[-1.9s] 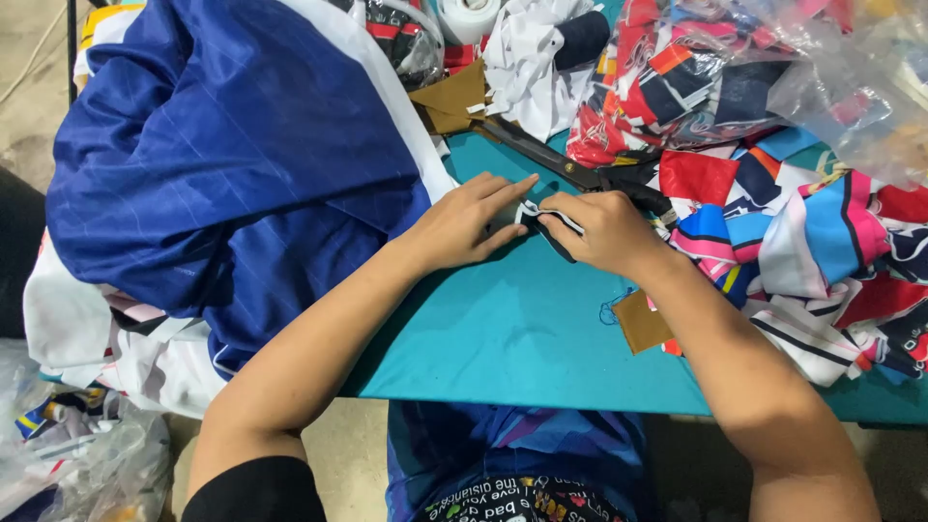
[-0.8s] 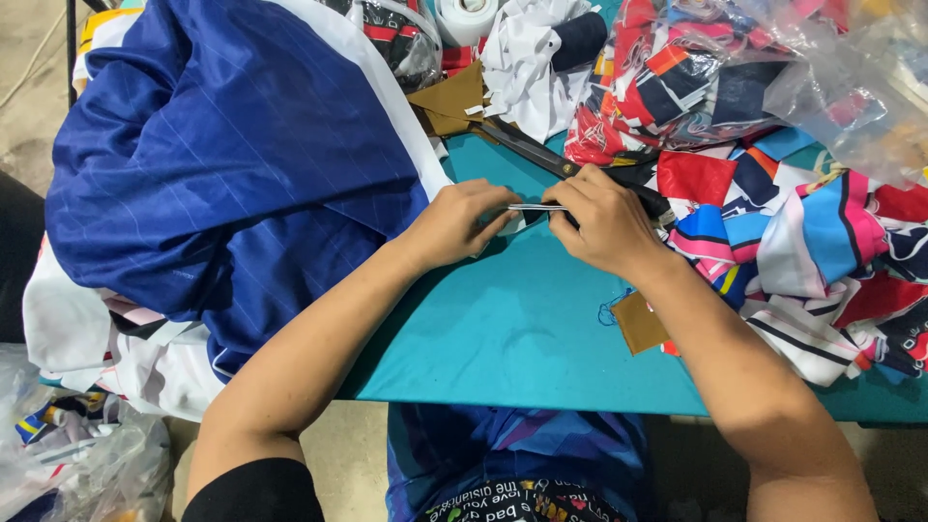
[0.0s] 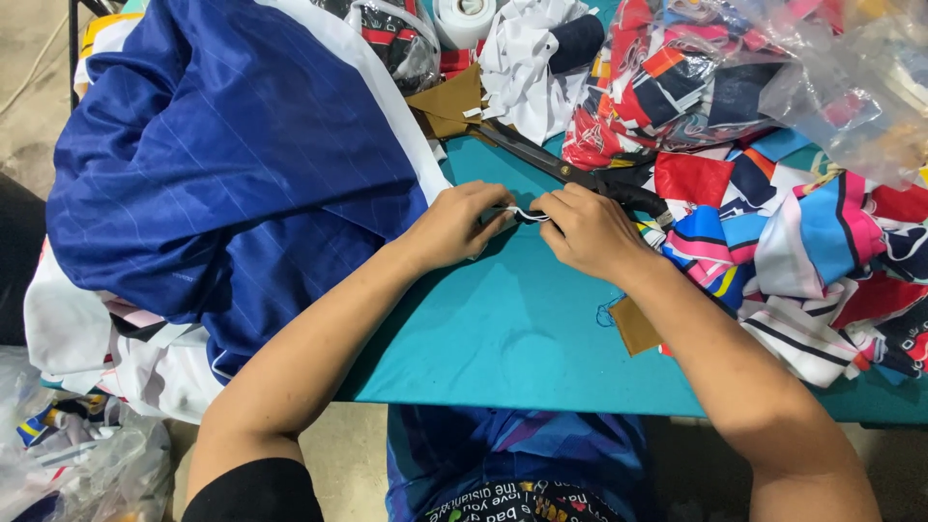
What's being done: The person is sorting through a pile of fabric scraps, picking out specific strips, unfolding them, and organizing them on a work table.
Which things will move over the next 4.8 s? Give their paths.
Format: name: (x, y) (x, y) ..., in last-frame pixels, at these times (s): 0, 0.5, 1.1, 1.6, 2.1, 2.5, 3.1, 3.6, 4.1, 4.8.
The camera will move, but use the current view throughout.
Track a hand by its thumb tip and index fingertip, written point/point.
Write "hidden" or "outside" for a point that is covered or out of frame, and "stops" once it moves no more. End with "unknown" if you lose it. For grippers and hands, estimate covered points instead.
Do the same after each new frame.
black and white fabric strip: (528, 216) (530, 213) (533, 222) (541, 231) (524, 233) (516, 230) (518, 239) stops
left hand: (508, 215)/(510, 212) (510, 203)/(521, 182) (514, 221)/(522, 194) (517, 254)/(551, 241) (517, 208)/(529, 225) (514, 223)/(525, 232) (508, 239)/(533, 234) (509, 239)/(531, 237) (526, 248)/(529, 245) (519, 245)/(531, 242)
right hand: (547, 209)/(541, 213) (547, 205)/(540, 213) (555, 215)/(550, 215) (561, 192)/(570, 185) (533, 217)/(533, 212) (516, 242)/(515, 242) (529, 232)/(517, 216) (533, 228)/(521, 219) (532, 229)/(524, 211) (535, 231)/(540, 235)

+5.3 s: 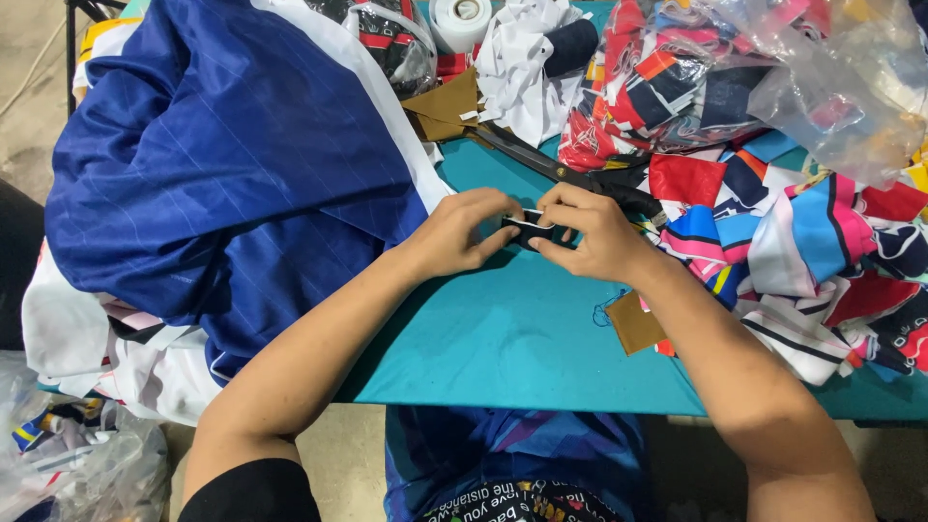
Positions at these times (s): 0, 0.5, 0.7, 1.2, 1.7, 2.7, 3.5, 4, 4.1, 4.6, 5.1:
black and white fabric strip: (531, 231) (527, 226) (525, 225) (518, 230) (520, 224) (517, 235) (522, 224) (521, 219) (525, 220) (528, 218) (522, 206)
left hand: (516, 227)/(524, 219) (509, 232)/(514, 191) (506, 220)/(514, 201) (507, 218)/(510, 209) (504, 206)/(511, 203) (505, 208)/(509, 214) (508, 211)/(518, 204) (507, 204)/(518, 198) (505, 203)/(516, 197) (507, 198)/(516, 196) (500, 189)/(510, 183)
right hand: (535, 232)/(539, 233) (536, 229)/(539, 226) (532, 232)/(529, 223) (529, 231)/(526, 231) (542, 224)/(542, 225) (524, 223)/(524, 227) (529, 224)/(536, 213) (533, 223)/(529, 213) (535, 224)/(531, 208) (529, 223)/(536, 212) (537, 202)/(548, 206)

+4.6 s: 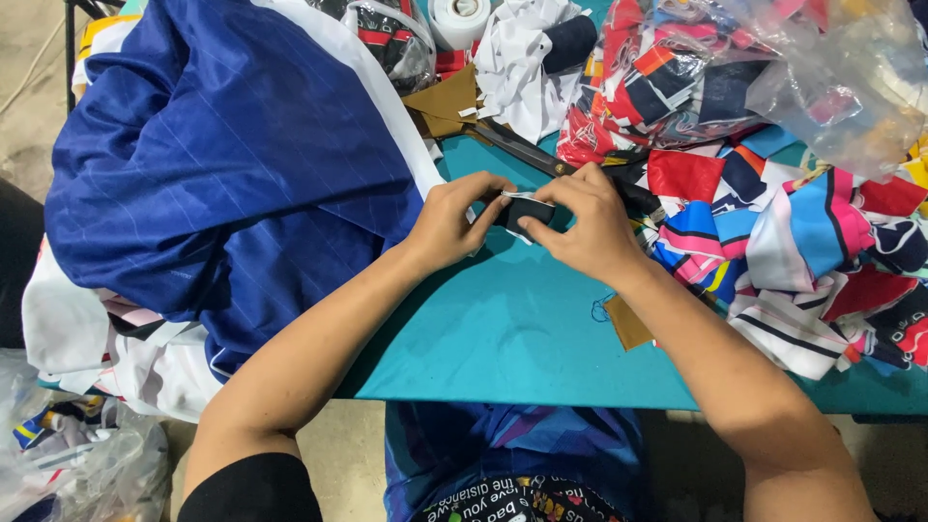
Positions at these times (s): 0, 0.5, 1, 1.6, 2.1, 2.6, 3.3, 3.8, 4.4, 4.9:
black and white fabric strip: (526, 213) (521, 202) (528, 217) (532, 215) (527, 214) (520, 222) (522, 235) stops
left hand: (505, 194)/(514, 191) (498, 184)/(508, 179) (509, 203)/(520, 202) (522, 222)/(521, 207) (510, 218)/(510, 212) (515, 225)/(521, 210) (512, 227)/(519, 223) stops
right hand: (527, 218)/(535, 208) (535, 197)/(546, 202) (538, 208)/(534, 199) (532, 217)/(530, 204) (539, 210)/(534, 201) (530, 219)/(523, 210) stops

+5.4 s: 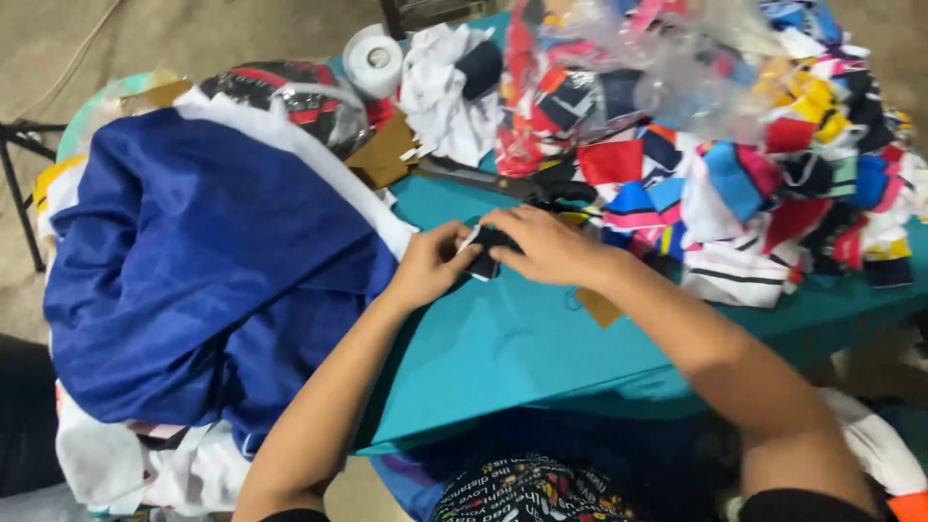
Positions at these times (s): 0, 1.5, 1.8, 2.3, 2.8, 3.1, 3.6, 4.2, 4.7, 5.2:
black and white fabric strip: (484, 252) (586, 297) (567, 300) (591, 281) (648, 209) (834, 63) (740, 39) (649, 16) hidden hidden
clear plastic bag of colorful fabric pieces: (634, 80) (634, 80) (634, 80) (634, 80) (634, 80) (634, 80) (613, 55) (637, 53) (671, 47) (664, 50)
left hand: (473, 249)/(473, 247) (578, 300)/(575, 289) (553, 299)/(557, 286) (571, 282)/(577, 273) (559, 252)/(562, 246) (562, 250)/(561, 249) (556, 250)/(558, 247) (563, 250)/(561, 250) (561, 243)/(561, 240) (677, 239)/(681, 202)
right hand: (494, 251)/(486, 228) (581, 293)/(568, 284) (576, 298)/(561, 293) (595, 289)/(583, 274) (672, 229)/(668, 210) (865, 93)/(817, 91) (664, 33)/outside (702, 113)/(700, 64) (885, 79)/outside (692, 262)/(736, 205)

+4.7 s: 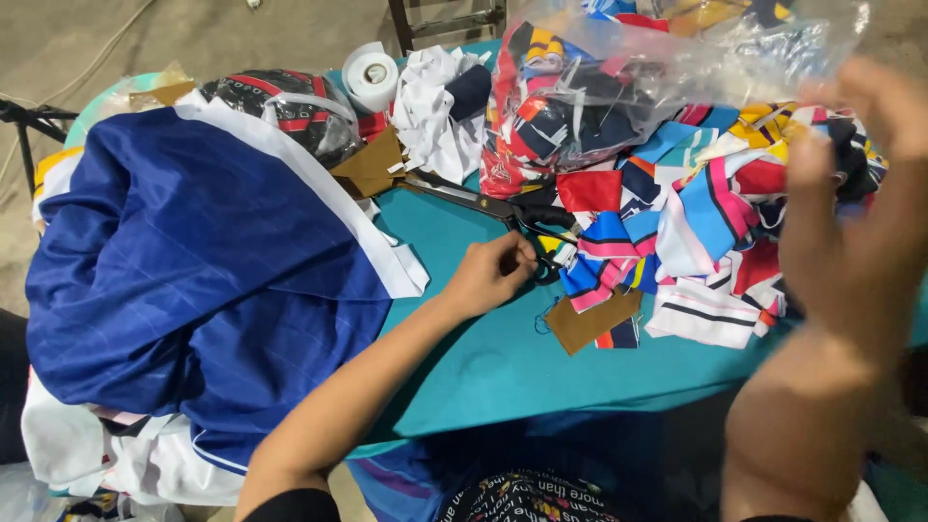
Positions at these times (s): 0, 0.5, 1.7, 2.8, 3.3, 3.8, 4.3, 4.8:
left hand: (531, 264)/(531, 262) (645, 270)/(651, 234) (705, 379)/(753, 376) (705, 332)/(729, 292) (665, 272)/(651, 270) (667, 257)/(657, 253) (653, 232)/(661, 219) (663, 224)/(671, 221)
right hand: (814, 133)/(854, 67) (659, 295)/(704, 242) (709, 292)/(715, 252) (690, 309)/(689, 297) (672, 281)/(677, 259) (684, 279)/(681, 258) (665, 252)/(678, 227) (660, 254)/(680, 226)

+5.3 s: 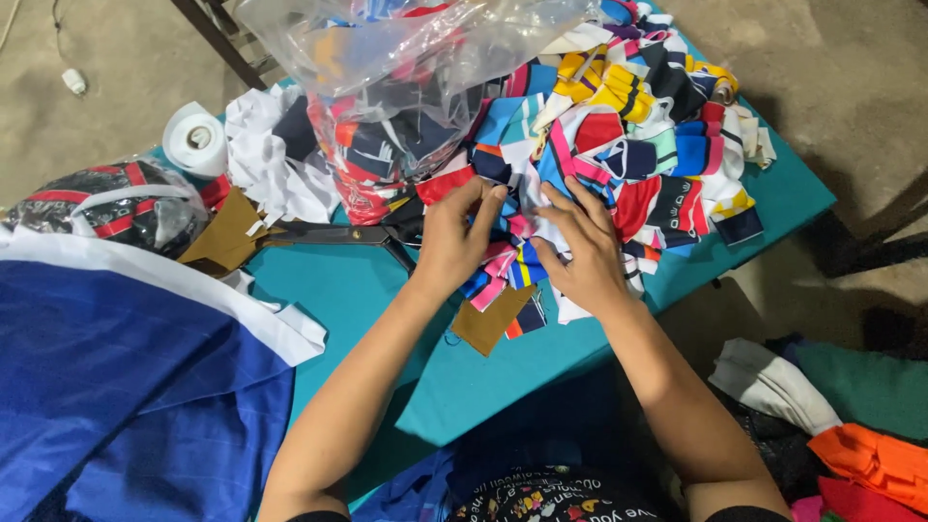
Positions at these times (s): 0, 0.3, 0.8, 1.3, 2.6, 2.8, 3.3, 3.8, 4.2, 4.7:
light blue fabric strip with pink and black stripes: (510, 226) (509, 242) (323, 227) (388, 337) (365, 283) (369, 265) (376, 303) (364, 291) (375, 304) (387, 303)
left hand: (504, 193)/(495, 213) (505, 239)/(518, 188) (247, 268)/(215, 217) (346, 353)/(340, 310) (359, 333)/(340, 274) (365, 326)/(365, 329) (372, 337)/(377, 342) (333, 293)/(321, 295) (309, 272)/(323, 283) (335, 270)/(340, 272)
right hand: (530, 234)/(533, 213) (534, 250)/(526, 210) (520, 241)/(507, 210) (353, 327)/(314, 297) (341, 265)/(286, 264) (319, 246)/(300, 230) (314, 243)/(291, 229) (328, 270)/(304, 243) (349, 273)/(336, 247) (348, 252)/(358, 271)

